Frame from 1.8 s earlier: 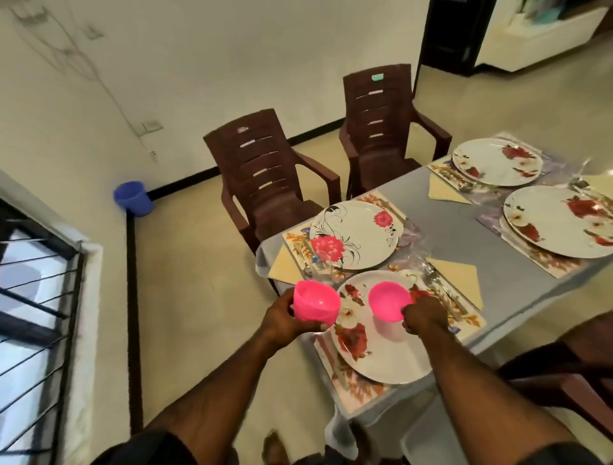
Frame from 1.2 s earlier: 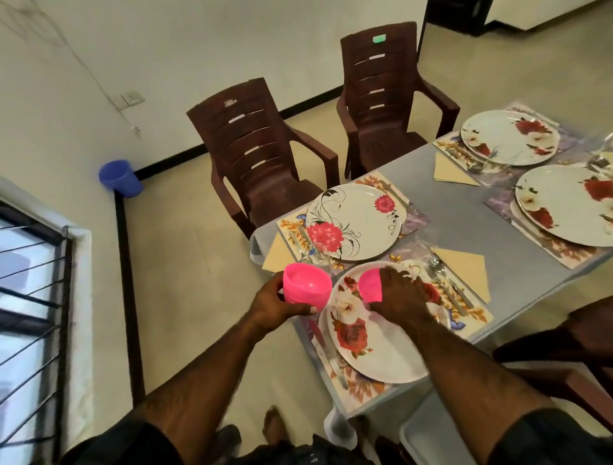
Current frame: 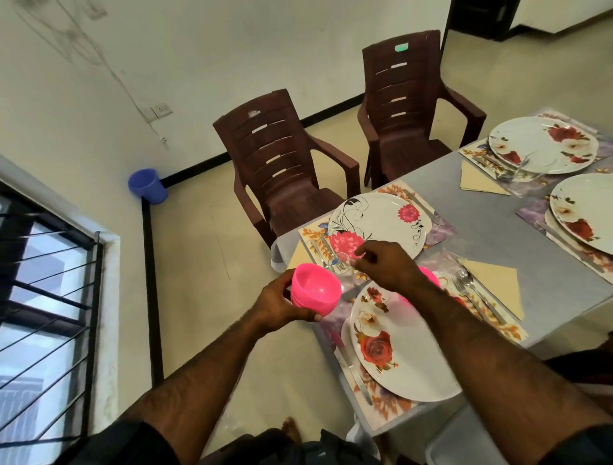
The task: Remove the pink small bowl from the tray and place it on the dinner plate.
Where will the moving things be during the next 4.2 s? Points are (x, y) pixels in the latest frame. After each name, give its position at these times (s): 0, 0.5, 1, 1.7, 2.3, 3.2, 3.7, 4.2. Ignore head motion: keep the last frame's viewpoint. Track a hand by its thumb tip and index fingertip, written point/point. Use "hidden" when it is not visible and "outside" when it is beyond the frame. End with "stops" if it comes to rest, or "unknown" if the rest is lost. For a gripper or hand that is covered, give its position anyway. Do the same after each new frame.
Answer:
small pink bowl: (317, 287) (270, 268) (356, 204) (362, 250) (358, 250) (355, 242) stops
small pink bowl: hidden hidden (289, 221) (308, 207) (293, 202) (176, 186) (161, 150) (178, 106)
left hand: (323, 315)/(308, 270) (257, 290)/(256, 247) (289, 241)/(287, 210) (308, 223)/(305, 197) (295, 216)/(290, 193) (169, 195)/(169, 180) (155, 157)/(153, 146) (163, 111)/(161, 105)
right hand: (351, 264)/(357, 253) (272, 256)/(279, 252) (362, 207)/(368, 200) (353, 264)/(368, 229) (354, 262)/(362, 228) (192, 187)/(191, 186) (175, 150)/(175, 149) (186, 105)/(186, 104)

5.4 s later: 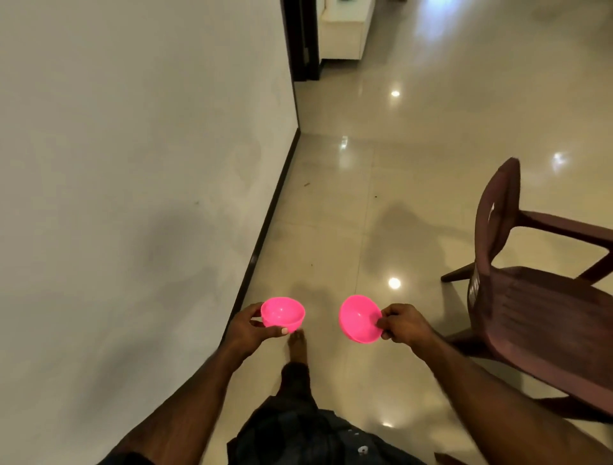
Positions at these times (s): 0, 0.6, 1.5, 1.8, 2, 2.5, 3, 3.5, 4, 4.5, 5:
small pink bowl: (361, 318) (388, 208) (517, 155) (552, 170) (598, 178) outside outside outside outside outside outside
small pink bowl: (283, 314) (358, 145) (511, 69) (582, 75) outside outside outside outside outside outside outside
left hand: (288, 333)/(270, 305) (356, 152)/(352, 140) (505, 71)/(507, 71) (574, 73)/(577, 81) outside outside outside outside outside outside outside
right hand: (383, 329)/(383, 328) (402, 196)/(402, 195) (534, 132)/(536, 131) (572, 142)/(572, 145) outside outside outside outside outside outside outside

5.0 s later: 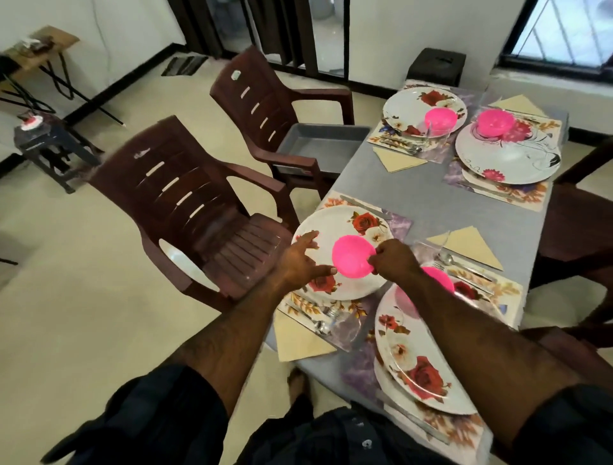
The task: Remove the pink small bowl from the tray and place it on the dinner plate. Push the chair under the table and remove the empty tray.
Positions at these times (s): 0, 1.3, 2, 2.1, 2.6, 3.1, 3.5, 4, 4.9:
small pink bowl: (353, 256) (337, 277) stops
left hand: (336, 269)/(317, 233) (282, 263)/(278, 245) (156, 312)/(147, 300) (129, 318)/(121, 306) (11, 335)/(12, 333) outside (16, 183)/(17, 186) (93, 120)/(98, 121) (131, 109)/(147, 112)
right hand: (372, 264)/(377, 265) (318, 294)/(336, 249) (183, 311)/(198, 273) (160, 312)/(175, 280) (60, 314)/(79, 291) (49, 244)/(66, 240) (70, 180)/(85, 180) (118, 132)/(129, 136) (112, 131)/(125, 150)

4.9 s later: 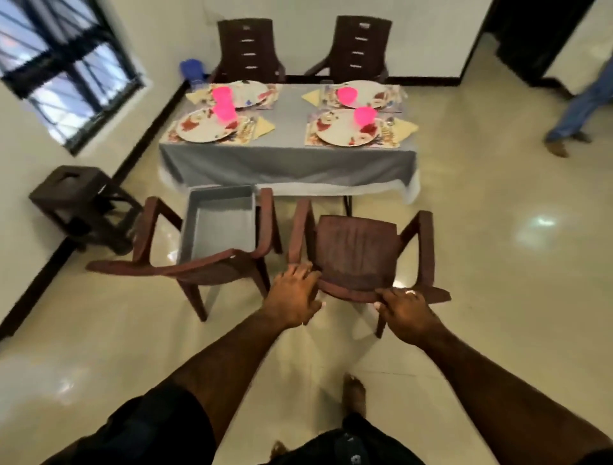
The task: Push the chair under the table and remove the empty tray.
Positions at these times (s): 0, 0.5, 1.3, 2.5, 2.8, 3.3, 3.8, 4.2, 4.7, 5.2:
brown plastic armchair: (356, 264) (355, 260) (350, 234) (348, 232) (347, 234) (355, 231) stops
brown plastic armchair: (196, 257) (196, 257) (196, 257) (196, 257) (196, 257) (196, 257) (210, 261) (207, 259) (207, 241) (212, 229)
left hand: (324, 301)/(318, 273) (335, 282)/(331, 273) (337, 242)/(335, 238) (332, 232)/(331, 230) (331, 235)/(330, 234) (258, 243)/(246, 226) (134, 273)/(140, 267) (128, 269)/(135, 265) (122, 244)/(130, 236) (136, 229)/(140, 227)
right hand: (373, 301)/(378, 294) (412, 282)/(410, 278) (407, 239)/(408, 237) (397, 233)/(403, 234) (392, 236)/(400, 238) (318, 238)/(325, 218) (180, 265)/(200, 258) (173, 266)/(190, 258) (157, 244)/(178, 245) (170, 229)/(187, 230)

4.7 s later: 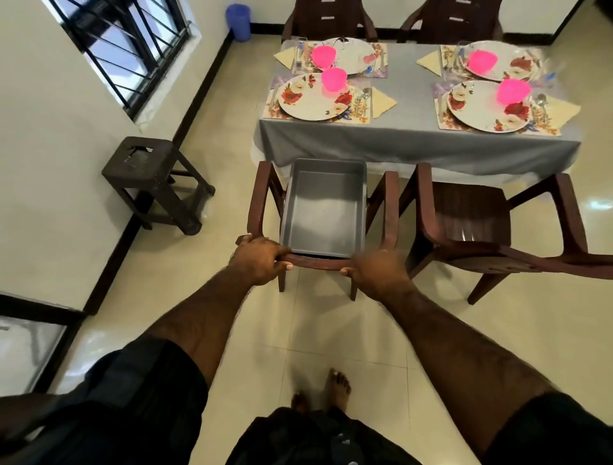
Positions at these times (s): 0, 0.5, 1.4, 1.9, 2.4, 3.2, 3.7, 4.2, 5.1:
brown plastic armchair: (324, 240) (322, 220) (347, 28) stops
left hand: (292, 263)/(290, 249) (301, 243)/(297, 237) (214, 237)/(210, 228) (120, 222)/(120, 224) (136, 144)/(133, 148) (195, 34)/(193, 36) outside outside outside
right hand: (340, 267)/(353, 266) (347, 247)/(358, 246) (243, 224)/(255, 227) (208, 195)/(220, 197) (218, 153)/(228, 159) (247, 45)/(249, 52) (266, 1)/(269, 7) outside outside

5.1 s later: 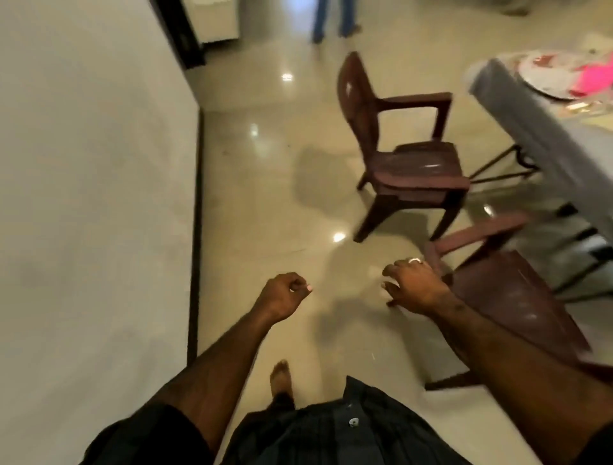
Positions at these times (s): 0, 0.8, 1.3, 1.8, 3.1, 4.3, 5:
brown plastic armchair: (508, 307) (505, 301) (484, 245) (493, 239) (511, 250) (466, 186) (466, 186)
brown armchair with green sticker: (397, 153) (397, 153) (397, 153) (397, 153) (397, 153) (395, 160) (429, 161)
left hand: (310, 290)/(305, 292) (446, 301)/(448, 287) (431, 237)/(431, 229) (447, 221)/(460, 223) (460, 216)/(478, 210) (334, 65)/(346, 81) (379, 86)/(386, 90)
right hand: (383, 282)/(386, 274) (479, 356)/(489, 359) (457, 281)/(465, 294) (477, 289)/(490, 293) (501, 264)/(529, 274) (335, 93)/(351, 100) (392, 105)/(408, 111)

